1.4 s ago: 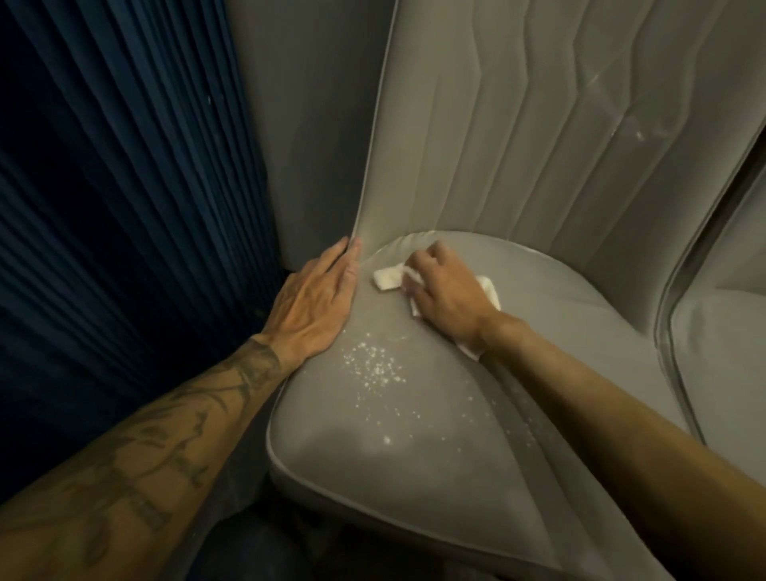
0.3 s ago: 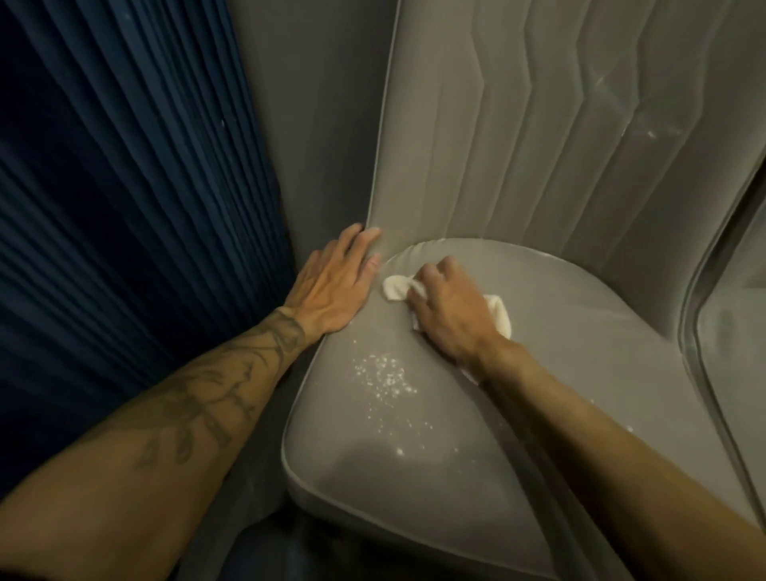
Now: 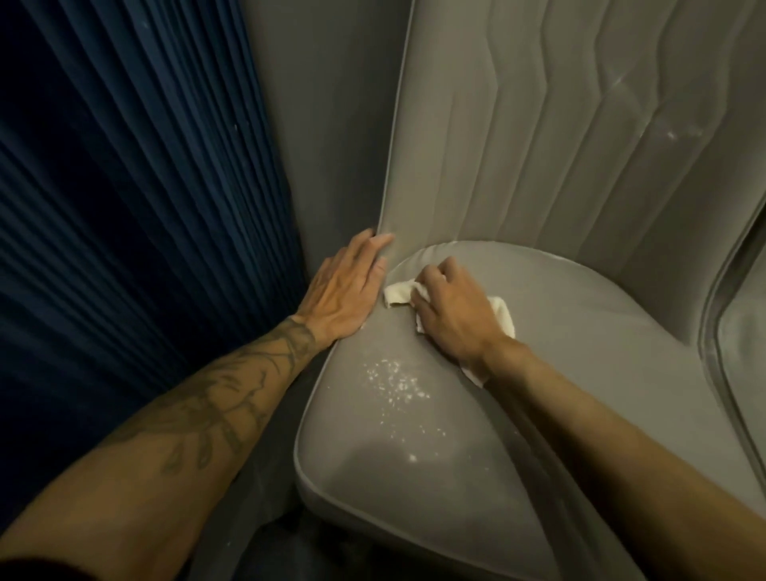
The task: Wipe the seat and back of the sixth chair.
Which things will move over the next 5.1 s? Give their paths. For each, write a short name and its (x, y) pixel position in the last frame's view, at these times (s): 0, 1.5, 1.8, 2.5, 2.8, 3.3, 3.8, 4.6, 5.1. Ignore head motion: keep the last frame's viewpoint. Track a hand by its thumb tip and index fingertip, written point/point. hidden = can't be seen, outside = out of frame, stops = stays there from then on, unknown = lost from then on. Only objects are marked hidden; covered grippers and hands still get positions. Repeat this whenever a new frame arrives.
white cleaning cloth: (409, 294) (389, 299) (373, 344) (442, 291) (481, 290) (538, 287) (582, 292) (620, 345) (605, 350)
left hand: (381, 262)/(387, 239) (380, 262)/(390, 236) (380, 265)/(389, 237) (380, 281)/(385, 249) (383, 285)/(382, 252) (384, 281)/(384, 255) (386, 282)/(384, 253) (392, 279)/(385, 255) (397, 280)/(386, 251)
right hand: (415, 289)/(425, 285) (393, 294)/(404, 291) (382, 339)/(387, 333) (448, 290)/(462, 292) (490, 288)/(500, 291) (546, 287)/(556, 289) (596, 292)/(605, 295) (636, 348)/(644, 358) (620, 357)/(625, 364)

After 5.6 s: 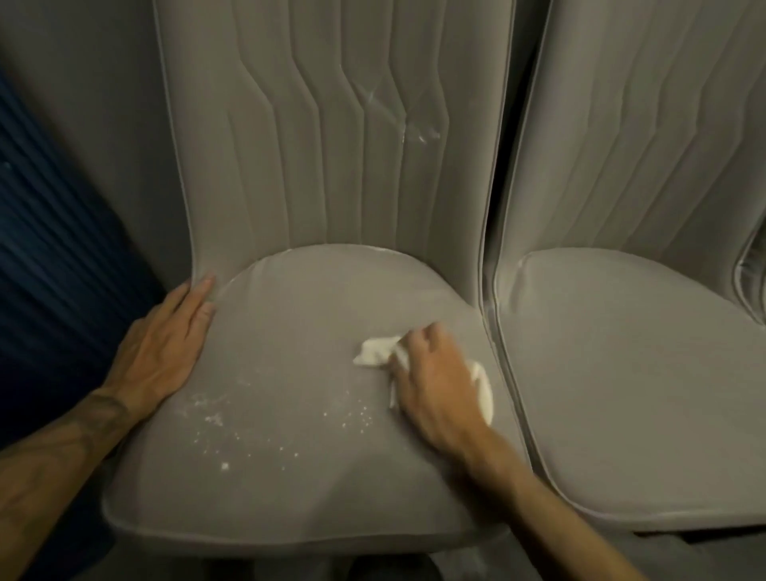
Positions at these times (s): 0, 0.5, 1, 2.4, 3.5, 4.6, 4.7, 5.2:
white cleaning cloth: (385, 352) (371, 367) (406, 355) (379, 339) (229, 358) (216, 336) (204, 317) (109, 415)
left hand: (209, 303)/(207, 276) (207, 303)/(204, 274) (207, 304)/(206, 275) (195, 304)/(203, 275) stops
right hand: (398, 354)/(405, 356) (384, 375)/(391, 374) (418, 362)/(429, 362) (389, 345)/(402, 351) (232, 355)/(252, 355) (217, 332)/(240, 333) (205, 312)/(227, 313) (112, 408)/(137, 400)

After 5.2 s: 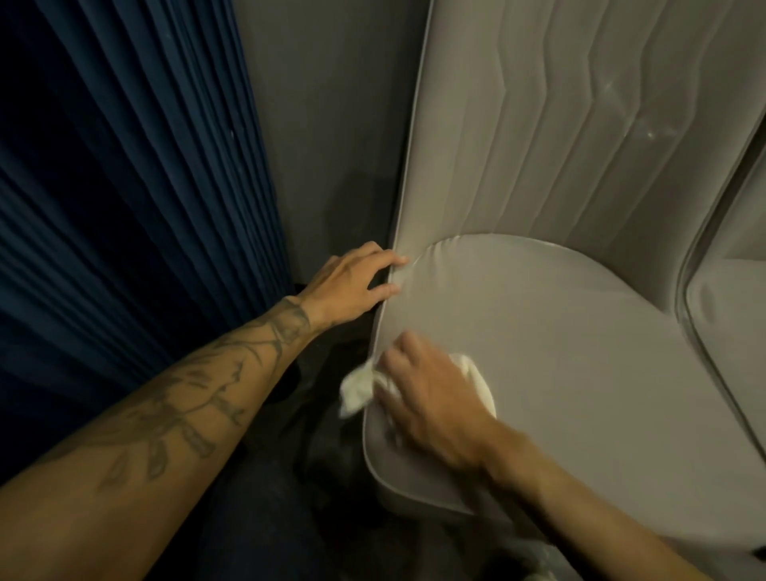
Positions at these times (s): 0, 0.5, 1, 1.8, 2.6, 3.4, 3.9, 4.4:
white cleaning cloth: (366, 385) (365, 439) (491, 429) (465, 326) (450, 336) (440, 376) (373, 461) (468, 471)
left hand: (397, 287)/(403, 258) (397, 286)/(403, 260) (396, 288)/(403, 260) (385, 251)/(400, 229) (388, 246)/(403, 219) (396, 276)/(403, 219) (396, 276)/(400, 222) (398, 280)/(401, 227)
right hand: (376, 379)/(382, 373) (373, 446)/(383, 438) (502, 443)/(505, 436) (400, 284)/(409, 274) (373, 311)/(381, 290) (350, 347)/(361, 339) (378, 497)/(389, 469) (476, 495)/(478, 483)

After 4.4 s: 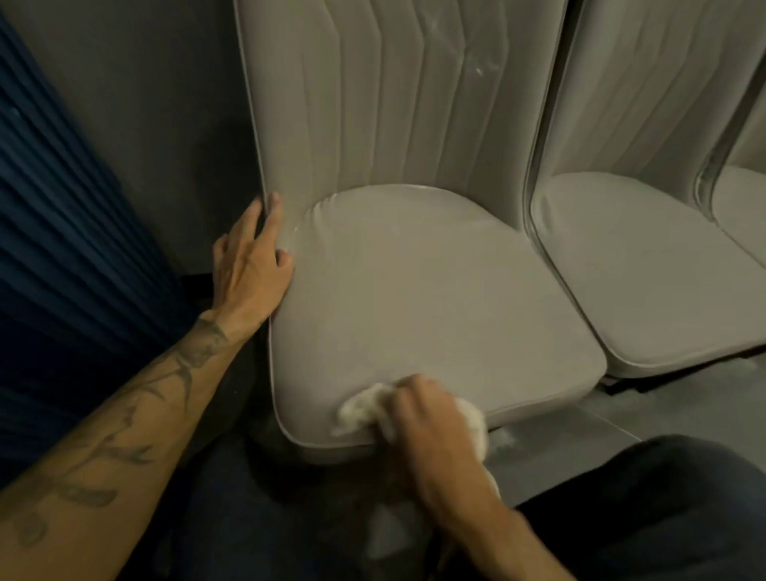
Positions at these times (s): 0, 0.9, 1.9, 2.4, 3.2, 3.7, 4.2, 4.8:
white cleaning cloth: (375, 409) (475, 377) (612, 336) (513, 235) (421, 203) (419, 202) (382, 215) (366, 226)
right hand: (385, 426)/(384, 415) (484, 383)/(491, 385) (550, 295)/(558, 296) (483, 196)/(476, 194) (373, 200)/(364, 187) (366, 203)/(360, 189) (322, 212)/(319, 205) (293, 238)/(295, 235)

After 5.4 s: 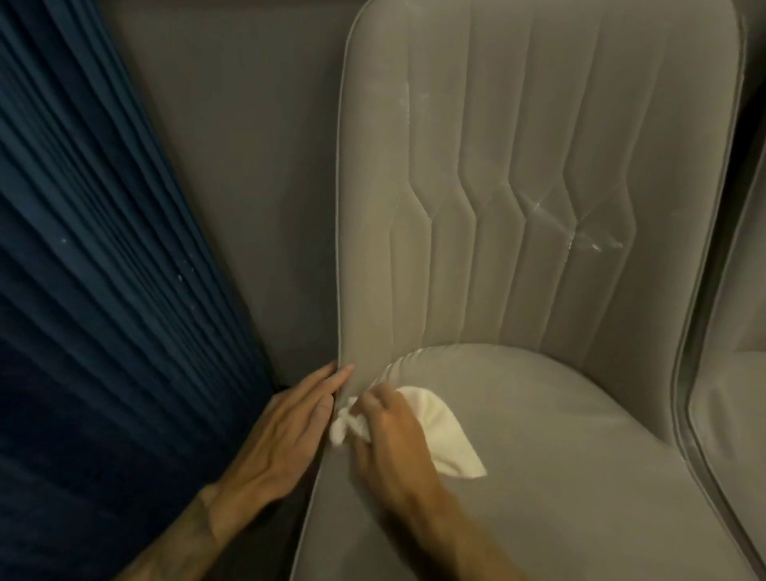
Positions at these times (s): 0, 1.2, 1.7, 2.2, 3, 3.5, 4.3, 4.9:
white cleaning cloth: (436, 429) (564, 236) (597, 161) (656, 63) (642, 83) (606, 119) (602, 31) (588, 95)
left hand: (329, 395)/(351, 366) (395, 247)/(379, 201) stops
right hand: (356, 427)/(347, 417) (570, 248)/(576, 224) (603, 184)/(621, 159) (656, 55)/(684, 60) (634, 72)/(661, 86) (599, 114)/(628, 119) (604, 40)/(629, 30) (590, 122)/(598, 105)

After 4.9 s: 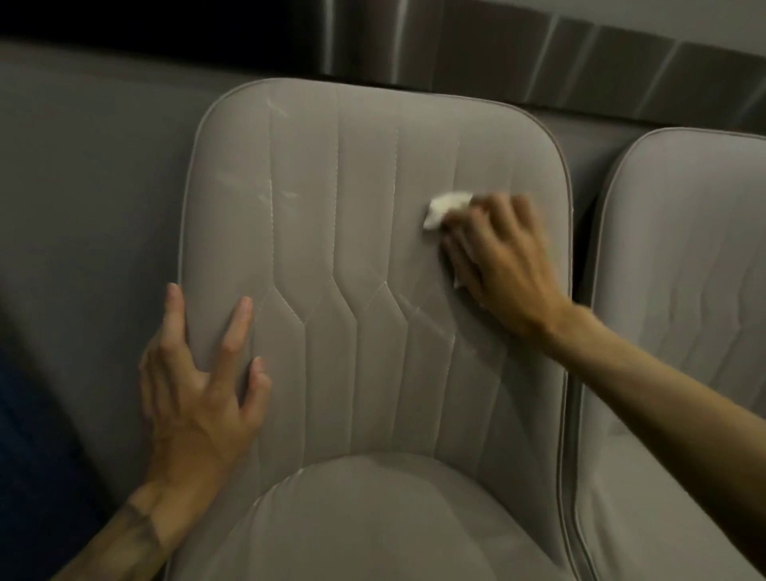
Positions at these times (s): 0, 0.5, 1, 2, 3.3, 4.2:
white cleaning cloth: (448, 208) (427, 290) (419, 373) (373, 265) (317, 262) (293, 345)
right hand: (451, 233)/(458, 218) (430, 311)/(433, 292) (434, 396)/(422, 372) (385, 276)/(385, 259) (322, 283)/(327, 271) (291, 362)/(292, 348)

